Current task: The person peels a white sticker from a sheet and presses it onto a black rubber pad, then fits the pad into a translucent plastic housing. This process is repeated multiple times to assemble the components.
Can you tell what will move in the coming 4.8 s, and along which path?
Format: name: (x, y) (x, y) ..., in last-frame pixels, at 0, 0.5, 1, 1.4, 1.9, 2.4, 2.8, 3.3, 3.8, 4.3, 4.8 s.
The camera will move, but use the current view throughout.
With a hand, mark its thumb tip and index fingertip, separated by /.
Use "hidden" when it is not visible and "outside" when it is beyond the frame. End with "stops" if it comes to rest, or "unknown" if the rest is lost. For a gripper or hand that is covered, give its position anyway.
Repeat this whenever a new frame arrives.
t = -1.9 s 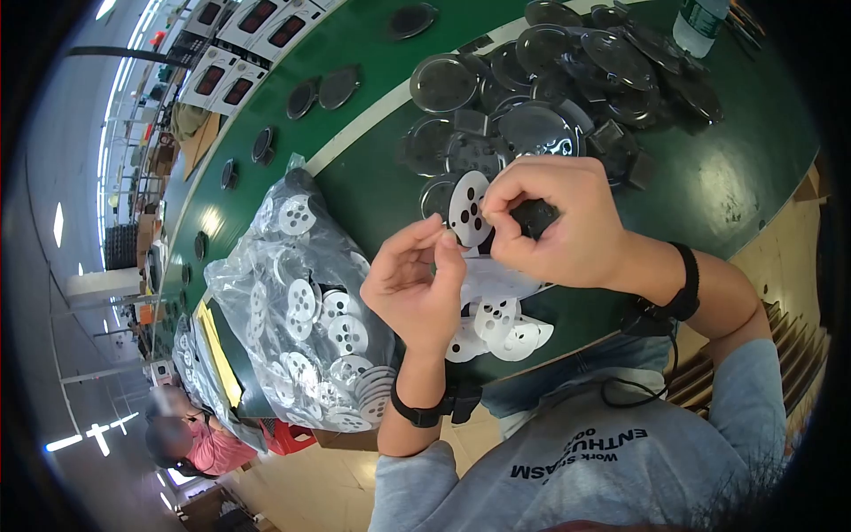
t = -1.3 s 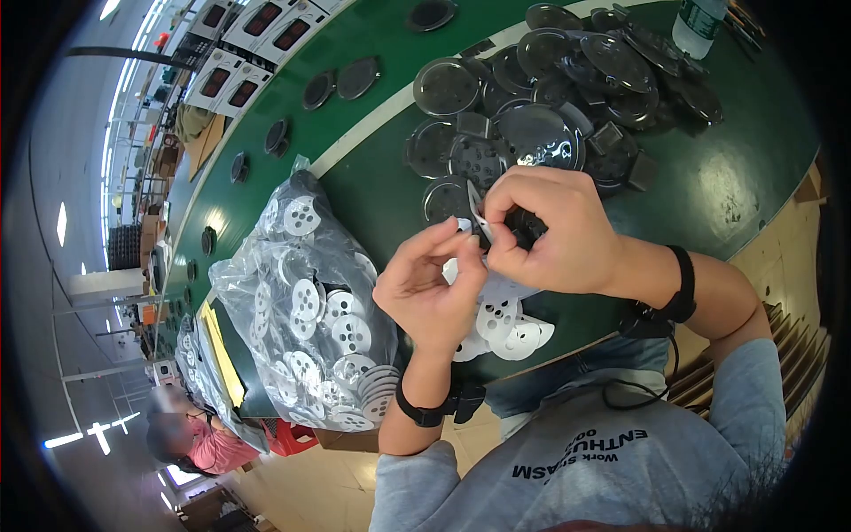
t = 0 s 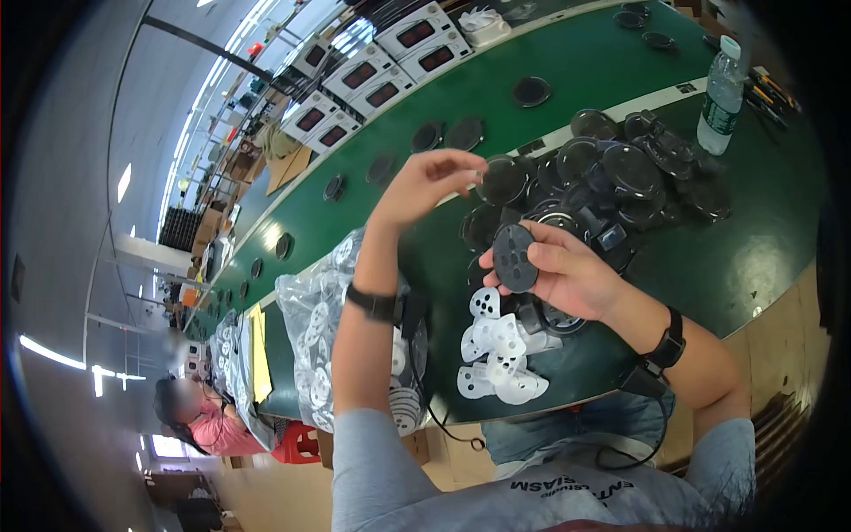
black rubber pad: (515, 258) (515, 253) (489, 314) (490, 301) (481, 290) (481, 276) (484, 263) (486, 265) (486, 267) (486, 278) (484, 284)
translucent plastic housing: (464, 134) (440, 113) (411, 311) (438, 309) (470, 288) (467, 282) (475, 281) stops
left hand: (473, 179)/(480, 167) (428, 111)/(432, 107) (377, 305)/(422, 271) (406, 325)/(445, 244) (462, 296)/(463, 278) (464, 293)/(466, 277) (483, 307)/(471, 276) (484, 306)/(473, 274) (483, 306)/(473, 276) (476, 302)/(469, 275) (471, 302)/(469, 274)
right hand: (530, 248)/(506, 250) (531, 244)/(516, 250) (512, 327)/(492, 300) (505, 314)/(491, 287) (491, 318)/(489, 278) (484, 312)/(486, 273) (502, 282)/(495, 258) (502, 283)/(495, 257) (501, 286)/(495, 262) (491, 311)/(490, 271) (498, 320)/(491, 281)

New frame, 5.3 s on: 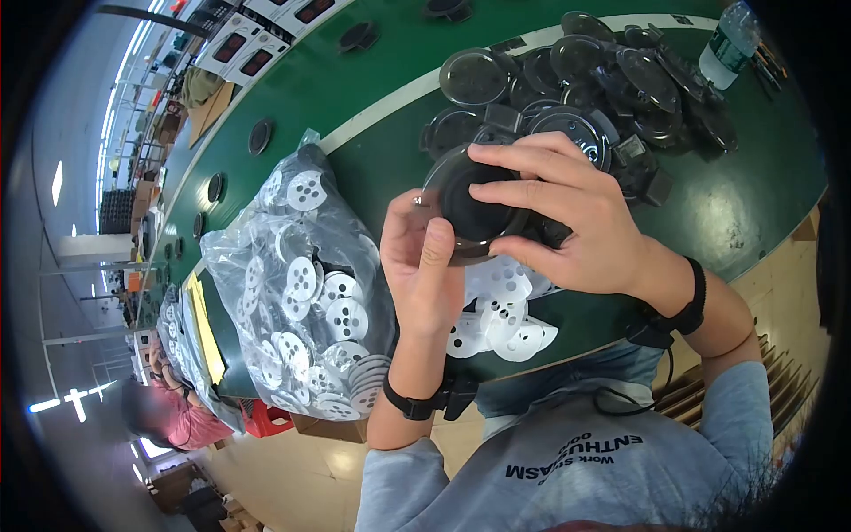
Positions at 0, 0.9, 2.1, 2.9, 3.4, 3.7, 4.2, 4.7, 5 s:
black rubber pad: hidden hidden hidden (302, 268) (509, 168) (499, 170) (499, 176) (492, 172) (506, 177)
white sticker backing with holes: hidden hidden hidden (304, 265) (505, 167) (498, 171) (493, 177) (487, 173) (503, 176)
left hand: (439, 224)/(429, 189) (463, 217)/(437, 200) (341, 310)/(331, 291) (282, 268)/(276, 256) (472, 203)/(481, 187) (483, 216)/(491, 202) (499, 224)/(495, 211) (492, 222)/(487, 210) (499, 217)/(495, 203)
right hand: (513, 240)/(489, 193) (509, 200)/(496, 168) (500, 265)/(484, 204) (502, 270)/(491, 241) (533, 207)/(527, 187) (524, 208)/(519, 191) (530, 215)/(524, 200) (526, 211)/(528, 201) (534, 213)/(541, 205)

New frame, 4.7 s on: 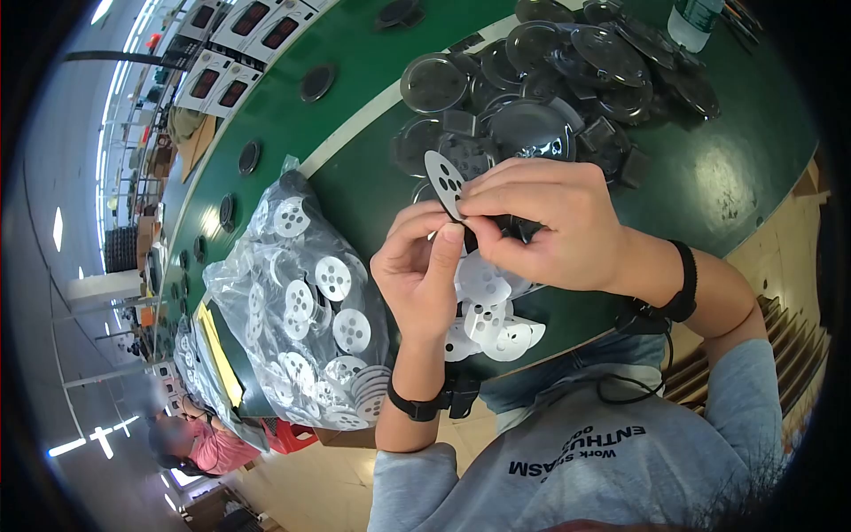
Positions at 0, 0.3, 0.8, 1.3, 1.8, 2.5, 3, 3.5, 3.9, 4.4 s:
black rubber pad: (445, 185) (460, 187) (356, 197) (463, 238) (528, 82) (465, 191) (456, 193) (456, 185) stops
translucent plastic housing: (420, 145) (420, 145) (420, 145) (420, 145) (422, 147) (424, 147) (470, 192) (485, 193) (487, 189) (489, 187)
white sticker backing with holes: (445, 184) (462, 184) (481, 304) (481, 304) (481, 304) hidden hidden hidden hidden hidden
left hand: (454, 232)/(448, 221) (460, 227)/(454, 213) (338, 224)/(337, 207) (437, 219)/(448, 215) (407, 159)/(396, 142) (447, 221)/(396, 196) (466, 263)/(428, 188) stops
right hand: (482, 220)/(480, 210) (492, 219)/(497, 211) (478, 252)/(472, 229) (468, 254)/(428, 205) (546, 85)/(518, 44) (488, 241)/(467, 168) (475, 237)/(457, 176) (480, 207)/(464, 151) stops

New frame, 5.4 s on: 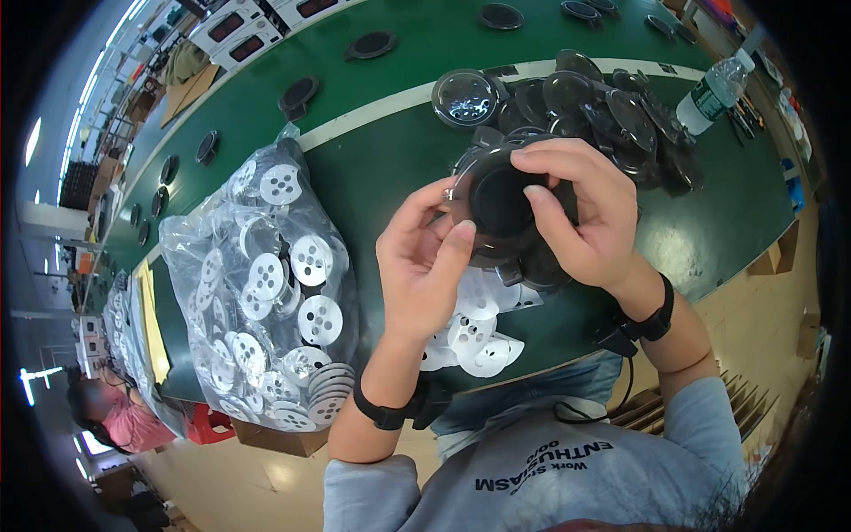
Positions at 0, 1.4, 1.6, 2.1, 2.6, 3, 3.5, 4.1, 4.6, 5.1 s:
black rubber pad: (504, 201) (492, 194) (492, 198) (486, 195) (488, 197) (485, 195) (494, 211) (492, 208) (379, 116) (357, 56)
translucent plastic housing: (499, 202) (488, 189) (489, 192) (482, 189) (485, 193) (481, 193) (494, 211) (491, 207) (379, 115) (357, 58)
left hand: (469, 222)/(459, 175) (454, 212)/(433, 202) (450, 208)/(432, 200) (445, 211)/(424, 205) (451, 214)/(432, 204) (451, 210)/(432, 200) (472, 219)/(451, 200) (485, 222)/(454, 194) (357, 107)/(354, 114) (312, 277)/(289, 252)
right hand: (532, 197)/(524, 161) (513, 205)/(522, 188) (518, 205)/(525, 193) (516, 202)/(526, 189) (515, 197)/(526, 186) (517, 173)/(529, 152) (501, 223)/(510, 188) (507, 227)/(507, 176) (519, 201)/(513, 144) (499, 250)/(496, 199)

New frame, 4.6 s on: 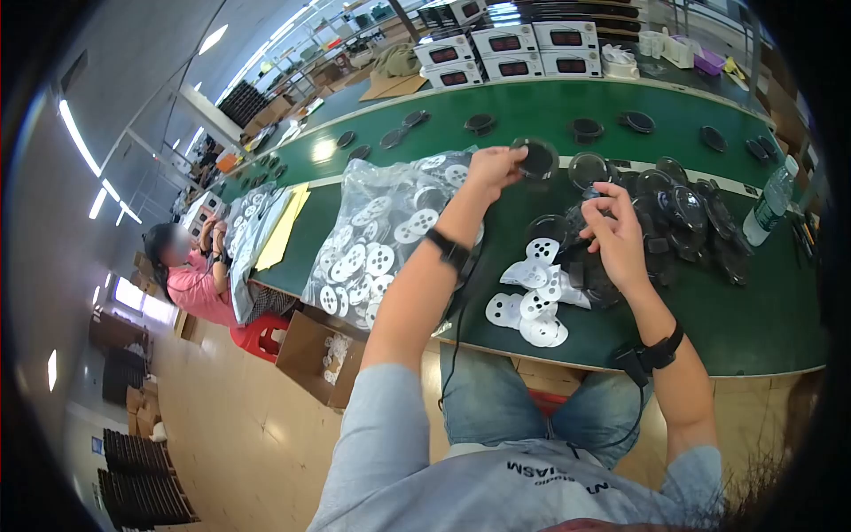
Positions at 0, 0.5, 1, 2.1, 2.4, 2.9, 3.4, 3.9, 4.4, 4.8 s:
black rubber pad: (535, 160) (614, 118) stops
black rubber pad: hidden hidden (427, 222) (573, 205) (574, 208) (577, 212) stops
translucent plastic housing: (535, 160) (614, 119) stops
white sticker backing with holes: hidden hidden (422, 226) (571, 212) (572, 216) (573, 220) stops
left hand: (524, 148)/(521, 153) (456, 233)/(449, 213) (442, 212)/(432, 202) (564, 230)/(569, 221) (564, 234)/(567, 225) (565, 236)/(569, 226) (564, 234)/(568, 225) (564, 236)/(568, 225) stops
right hand: (587, 209)/(595, 188) (570, 232)/(577, 209) (568, 238)/(574, 221) (580, 227)/(583, 217) (582, 229)/(582, 221) (584, 233)/(585, 226) stops

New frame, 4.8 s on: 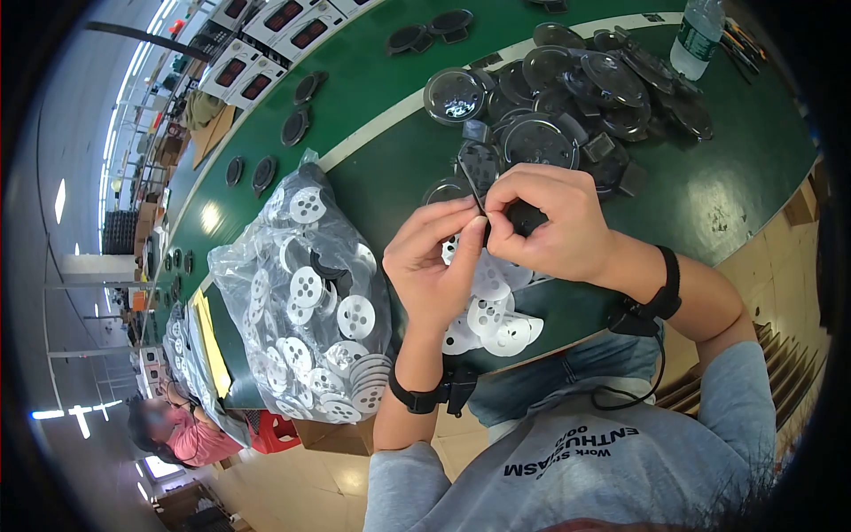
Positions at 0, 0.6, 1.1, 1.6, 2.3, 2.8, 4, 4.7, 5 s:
black rubber pad: (472, 186) (438, 196) (444, 195) (497, 146) (473, 202) (478, 204) (475, 171) stops
translucent plastic housing: (447, 198) hidden hidden (454, 202) (418, 183) (454, 203) (476, 179) (490, 183) (493, 186)
white sticker backing with holes: (473, 186) (490, 171) (473, 282) stops
left hand: (477, 227)/(474, 208) (405, 212)/(411, 207) (406, 206)/(407, 191) (436, 198)/(433, 179) (374, 194)/(372, 200) (414, 200)/(410, 183) (424, 204)/(431, 188) (434, 208)/(431, 202) (428, 205)/(427, 207)
right hand: (494, 215)/(502, 207) (517, 169)/(518, 170) (487, 221)/(474, 190) (515, 143)/(492, 124) (491, 232)/(467, 180) (496, 244)/(471, 181) (495, 186)/(465, 154) stops

